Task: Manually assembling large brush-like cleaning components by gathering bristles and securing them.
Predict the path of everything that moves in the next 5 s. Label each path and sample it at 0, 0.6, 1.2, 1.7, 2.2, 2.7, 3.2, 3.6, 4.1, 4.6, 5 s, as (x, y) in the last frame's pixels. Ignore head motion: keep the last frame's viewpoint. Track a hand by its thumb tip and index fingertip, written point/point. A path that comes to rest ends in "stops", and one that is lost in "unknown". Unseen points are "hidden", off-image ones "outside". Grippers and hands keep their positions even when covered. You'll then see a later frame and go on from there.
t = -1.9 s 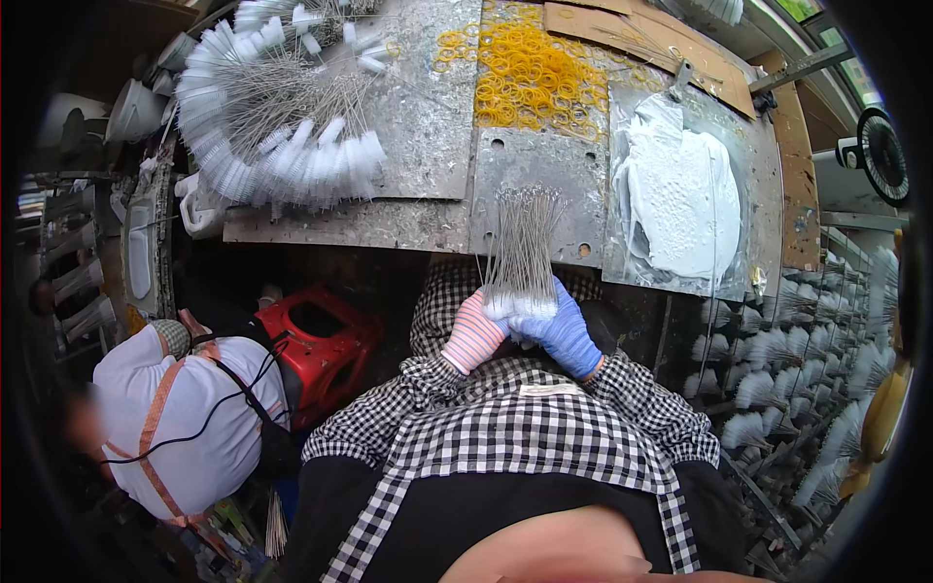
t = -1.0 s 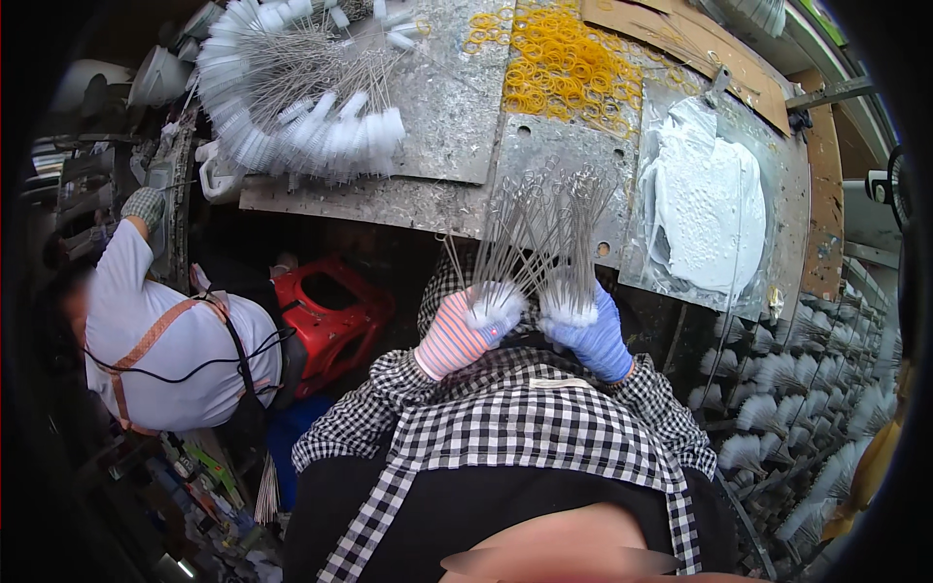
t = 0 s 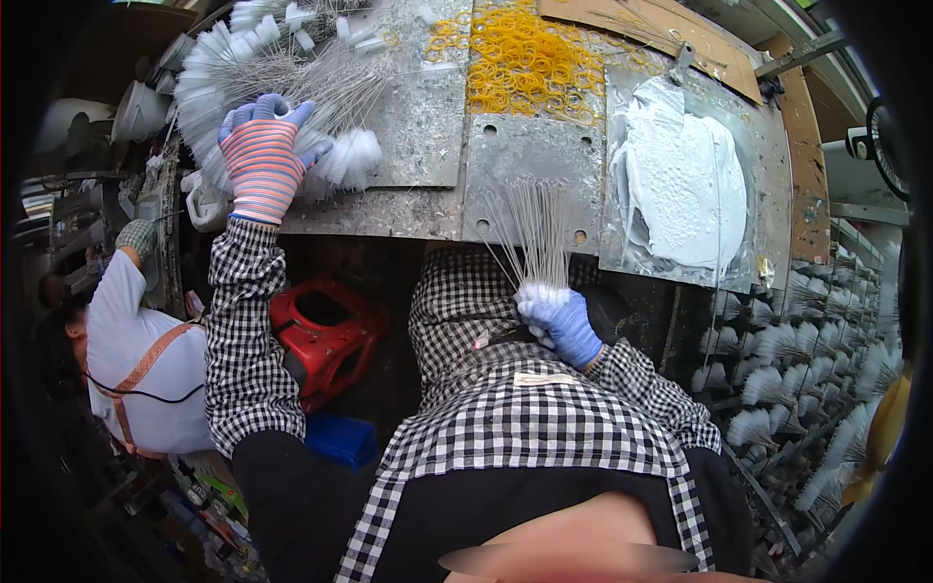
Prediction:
bundle of white wire-handled brushes: (539, 255) (552, 242) (502, 278) (544, 273) (515, 249) (526, 254) (544, 297) (548, 283) (533, 255) (499, 299) (517, 352)
left hand: (325, 139)/(307, 96) (401, 256)/(282, 185) (488, 254)/(410, 193) (535, 329)/(550, 265) (524, 302)/(523, 252) (535, 310)/(527, 278) (441, 339)/(440, 321) (459, 310)/(451, 303) (533, 328)/(524, 275) (513, 310)/(506, 251) (457, 428)/(552, 262)
right hand: (524, 313)/(526, 289) (530, 309)/(532, 277) (517, 318)/(529, 275) (547, 339)/(523, 311) (515, 324)/(512, 277) (520, 300)/(512, 285) (589, 342)/(584, 298) (556, 328)/(575, 277) (522, 307)/(529, 273) (513, 350)/(507, 310) (514, 362)/(489, 324)

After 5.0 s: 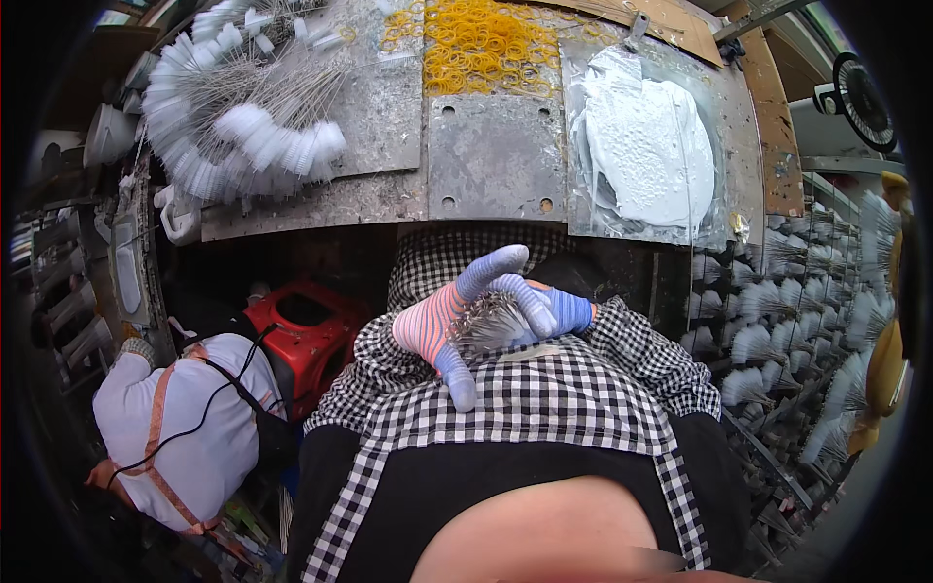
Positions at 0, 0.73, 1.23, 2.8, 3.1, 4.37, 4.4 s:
bundle of white wire-handled brushes: (491, 321) (500, 288) (495, 237) (480, 189) (491, 153) hidden hidden
left hand: (438, 401)/(512, 223) (512, 346)/(554, 294) (535, 262)/(528, 237) (412, 123)/(403, 101) (508, 94)/(504, 67) (537, 90)/(553, 72) (544, 88)/(560, 73)
right hand: (492, 334)/(463, 300) (509, 346)/(482, 307) (513, 294)/(509, 205) (361, 216)/(302, 133) (451, 166)/(417, 2) (484, 154)/(481, 118) (487, 148)/(487, 111)

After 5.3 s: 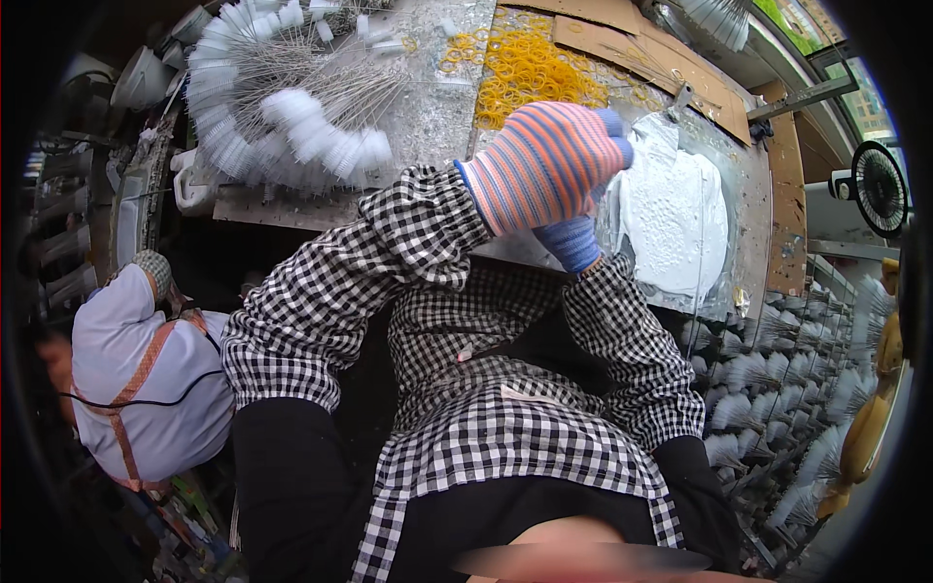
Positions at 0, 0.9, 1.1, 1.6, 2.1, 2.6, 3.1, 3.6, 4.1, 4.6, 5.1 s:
bundle of white wire-handled brushes: hidden hidden hidden hidden hidden hidden hidden hidden (691, 239) (431, 104) (541, 86)
left hand: (581, 169)/(594, 154) (725, 223)/(736, 220) (729, 219)/(733, 215) (719, 218)/(721, 213) (725, 213)/(720, 208) (730, 225)/(728, 220) (734, 231)/(729, 227) (723, 221)/(724, 217) (702, 248)/(721, 215) (481, 178)/(472, 169) (578, 111)/(575, 95)
right hand: (509, 203)/(516, 173) (630, 221)/(648, 190) (642, 213)/(664, 182) (634, 212)/(646, 190) (628, 211)/(642, 189) (632, 212)/(657, 185) (632, 214)/(653, 191) (636, 215)/(662, 189) (619, 210)/(629, 170) (558, 125)/(557, 119) (587, 107)/(575, 103)

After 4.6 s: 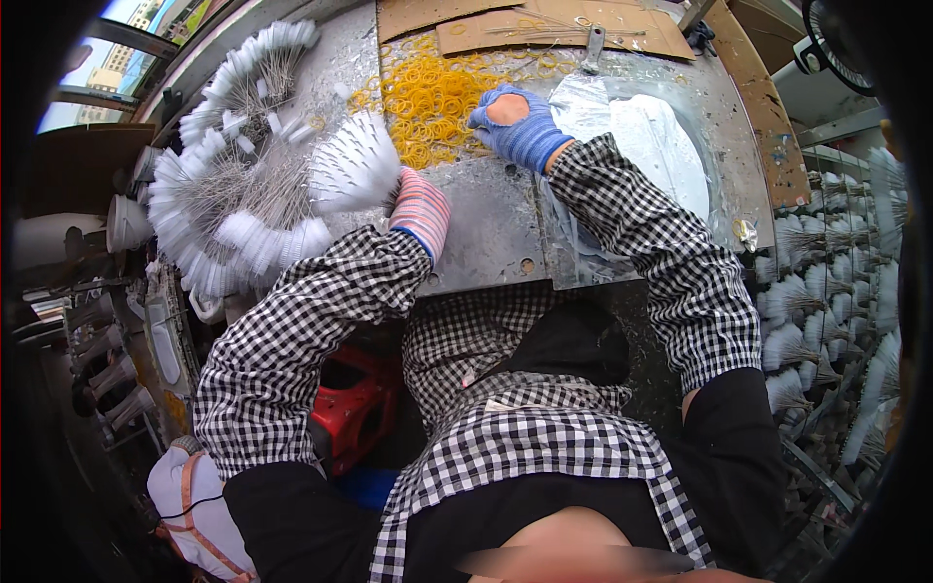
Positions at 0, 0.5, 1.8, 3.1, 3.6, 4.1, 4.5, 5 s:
bundle of white wire-handled brushes: (357, 165) (421, 115) (442, 236) (461, 235) (443, 240) (423, 241) (431, 231) (424, 159)
yellow rubber band: hidden (461, 109) (509, 99) hidden hidden hidden hidden (360, 97)
left hand: (429, 212)/(421, 206) (467, 122)/(460, 105) (500, 203)/(507, 194) (432, 237)/(463, 215) (428, 248)/(458, 234) (416, 248)/(439, 234) (387, 247)/(415, 213) (443, 132)/(443, 119)
right hand: (482, 130)/(481, 124) (477, 111)/(470, 111) (496, 143)/(449, 112) (599, 296)/(607, 288) (566, 316)/(575, 314) (565, 316)/(573, 315) (575, 304)/(581, 300) (531, 208)/(530, 187)

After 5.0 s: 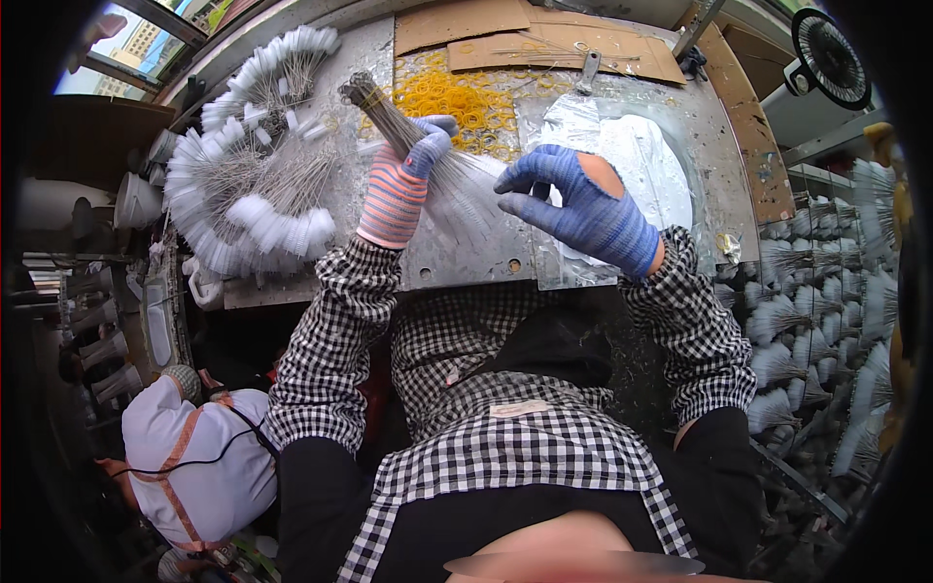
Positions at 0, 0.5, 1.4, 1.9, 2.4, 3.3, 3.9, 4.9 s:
bundle of white wire-handled brushes: (423, 160) (536, 133) (610, 188) (511, 162) (455, 225) (433, 218) (455, 172) (440, 154)
yellow rubber band: (372, 101) (530, 57) (630, 201) (434, 164) (404, 183) (355, 216) (406, 97) (406, 89)
left hand: (441, 136)/(442, 127) (569, 117)/(567, 102) (597, 196)/(619, 174) (475, 143)/(506, 135) (437, 256)/(452, 233) (370, 199)/(427, 176) (453, 141)/(458, 127) (457, 170)/(456, 120)
right hand: (513, 203)/(513, 184) (568, 180)/(575, 165) (585, 197)/(598, 190) (665, 230)/(665, 223) (590, 260)/(593, 263) (568, 275)/(573, 270) (487, 150)/(502, 132) (498, 201)/(484, 188)

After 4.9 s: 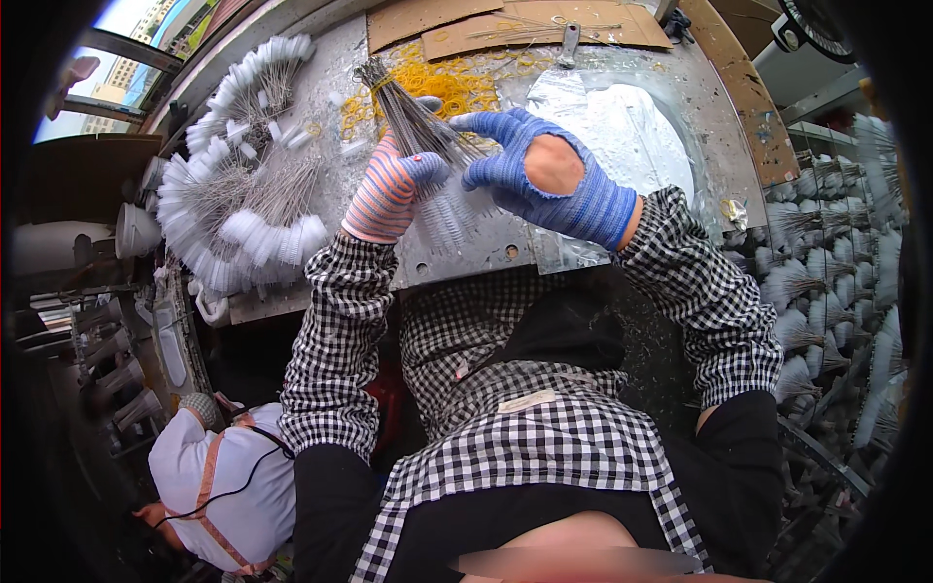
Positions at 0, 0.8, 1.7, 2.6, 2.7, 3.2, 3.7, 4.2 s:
bundle of white wire-handled brushes: (423, 146) (429, 132) (447, 114) (571, 159) (569, 161) (627, 140) stops
yellow rubber band: (380, 83) (390, 65) (394, 48) (556, 97) (561, 100) (632, 138) stops
left hand: (443, 160)/(437, 108) (450, 145)/(451, 130) (451, 132)/(452, 68) (620, 108)/(624, 80) (619, 107)/(626, 82) (608, 137)/(623, 123) (605, 144)/(619, 126) (612, 150)/(622, 126)
right hand: (488, 189)/(472, 176) (487, 169)/(494, 146) (479, 171)/(486, 147) (589, 130)/(596, 123) (591, 135)/(597, 129) (594, 158)/(588, 140) (583, 157)/(582, 141) (585, 164)/(587, 145)

